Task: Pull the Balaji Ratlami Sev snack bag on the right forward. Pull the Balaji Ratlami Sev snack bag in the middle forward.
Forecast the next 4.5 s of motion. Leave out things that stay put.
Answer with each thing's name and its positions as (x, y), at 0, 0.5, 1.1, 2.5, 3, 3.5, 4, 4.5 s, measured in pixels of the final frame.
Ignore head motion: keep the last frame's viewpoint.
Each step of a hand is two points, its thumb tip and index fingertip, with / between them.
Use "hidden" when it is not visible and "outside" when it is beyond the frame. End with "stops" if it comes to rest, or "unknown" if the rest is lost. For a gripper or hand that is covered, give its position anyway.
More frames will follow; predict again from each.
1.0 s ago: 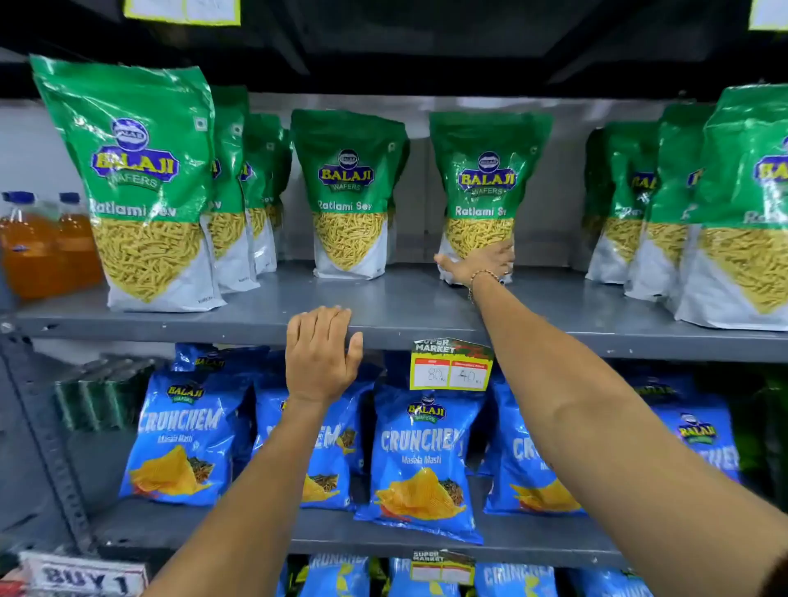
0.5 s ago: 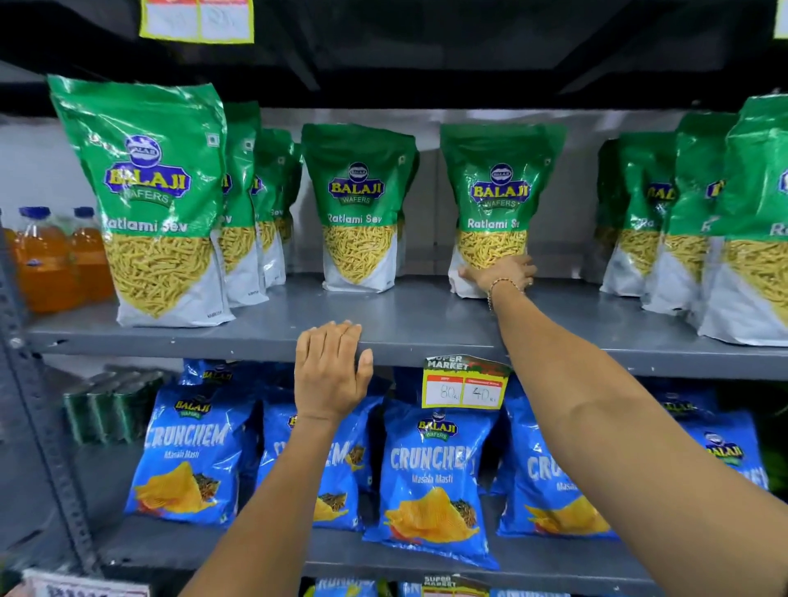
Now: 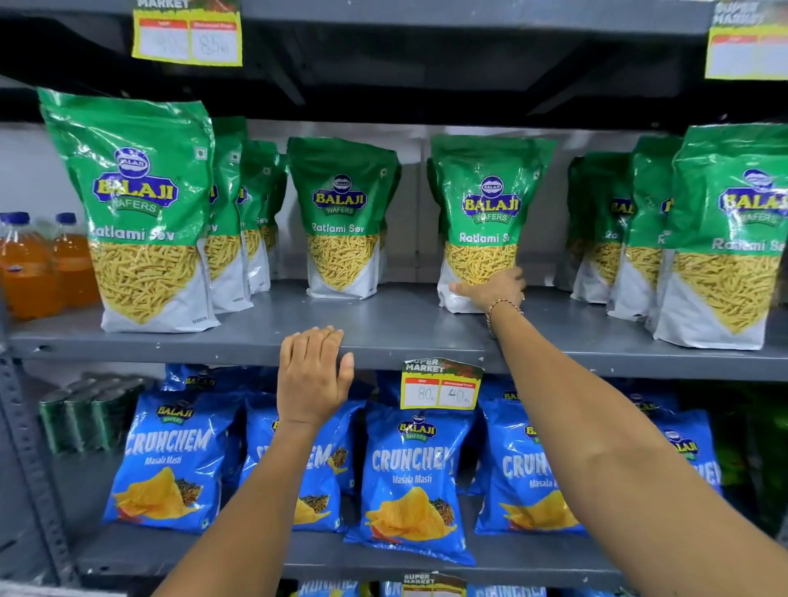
green Balaji Ratlami Sev bag: (486, 224) (497, 225) (501, 225) stops
left hand: (342, 345)/(332, 332) (345, 349)/(332, 336) (345, 351)/(332, 340) (344, 352)/(332, 343) (344, 350)/(333, 342) (244, 353)/(233, 331) (223, 348)/(219, 327) (225, 348)/(220, 326)
right hand: (453, 284)/(513, 275) (458, 292)/(517, 285) (459, 298)/(530, 288) (459, 306)/(537, 296) (460, 301)/(539, 295) (355, 280)/(362, 276) (315, 258)/(372, 250) (309, 266)/(375, 249)

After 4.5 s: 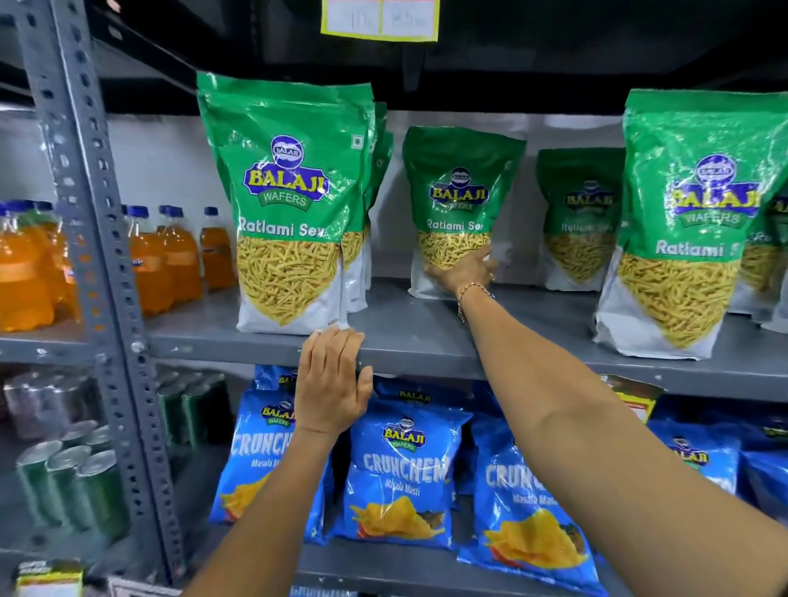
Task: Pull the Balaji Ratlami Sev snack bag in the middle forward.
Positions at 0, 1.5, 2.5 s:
green Balaji Ratlami Sev bag: (457, 212) (477, 216) (481, 218)
right hand: (425, 265)/(491, 249) (436, 298)/(509, 275) (438, 309)/(520, 287)

